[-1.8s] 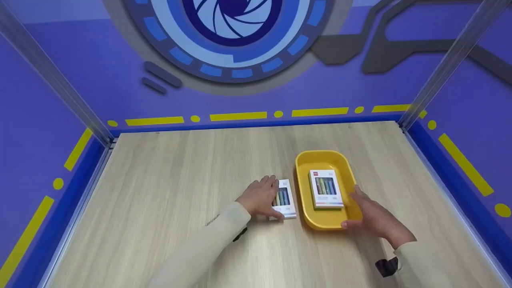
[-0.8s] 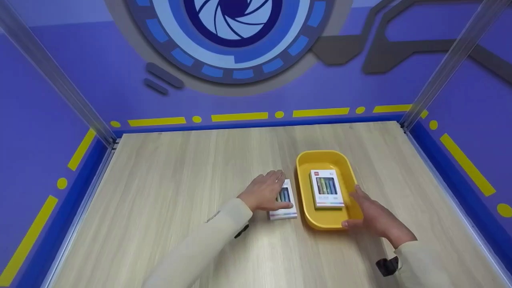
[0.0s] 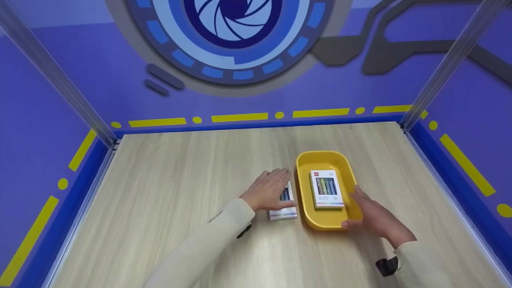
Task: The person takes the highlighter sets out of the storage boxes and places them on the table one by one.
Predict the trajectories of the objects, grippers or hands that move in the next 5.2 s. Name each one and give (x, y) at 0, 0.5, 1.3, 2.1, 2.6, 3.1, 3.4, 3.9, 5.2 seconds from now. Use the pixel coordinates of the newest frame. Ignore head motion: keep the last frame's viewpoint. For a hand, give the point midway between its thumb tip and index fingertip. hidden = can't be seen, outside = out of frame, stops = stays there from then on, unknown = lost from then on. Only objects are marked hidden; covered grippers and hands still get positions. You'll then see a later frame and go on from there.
left hand: (297, 190) (302, 189) (307, 189) (309, 190) (310, 190) (313, 191) (314, 191) (316, 192) (320, 193)

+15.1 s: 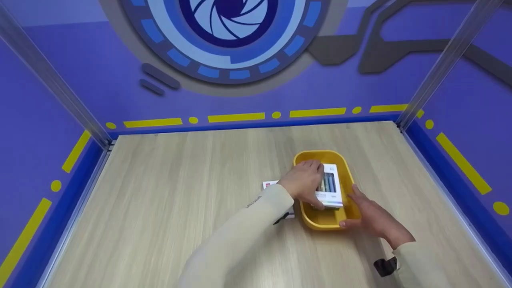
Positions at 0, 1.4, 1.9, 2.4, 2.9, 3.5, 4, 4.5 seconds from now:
white highlighter set box: (326, 185) (316, 180) (313, 182) (308, 182) (305, 181) (302, 181) (299, 181) (295, 181)
left hand: (326, 190) (317, 184) (314, 186) (310, 186) (307, 186) (304, 186) (301, 185) (298, 186)

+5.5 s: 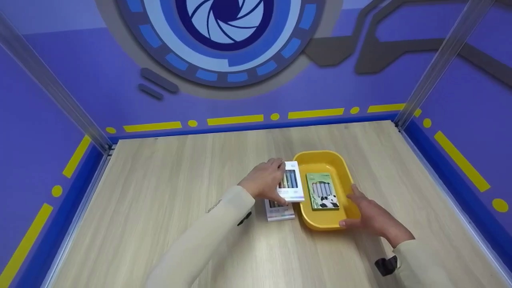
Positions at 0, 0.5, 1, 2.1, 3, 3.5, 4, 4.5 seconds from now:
white highlighter set box: (288, 182) (284, 182) (281, 183) (272, 186) (264, 190) (257, 192) (251, 197) (249, 201)
left hand: (290, 186) (287, 186) (283, 187) (274, 190) (266, 194) (260, 196) (253, 202) (251, 206)

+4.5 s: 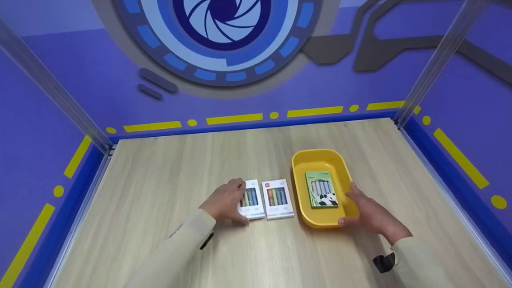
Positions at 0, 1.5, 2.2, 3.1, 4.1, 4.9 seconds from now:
left hand: (251, 204) (263, 191) (279, 184) (305, 181) (317, 187) (321, 190)

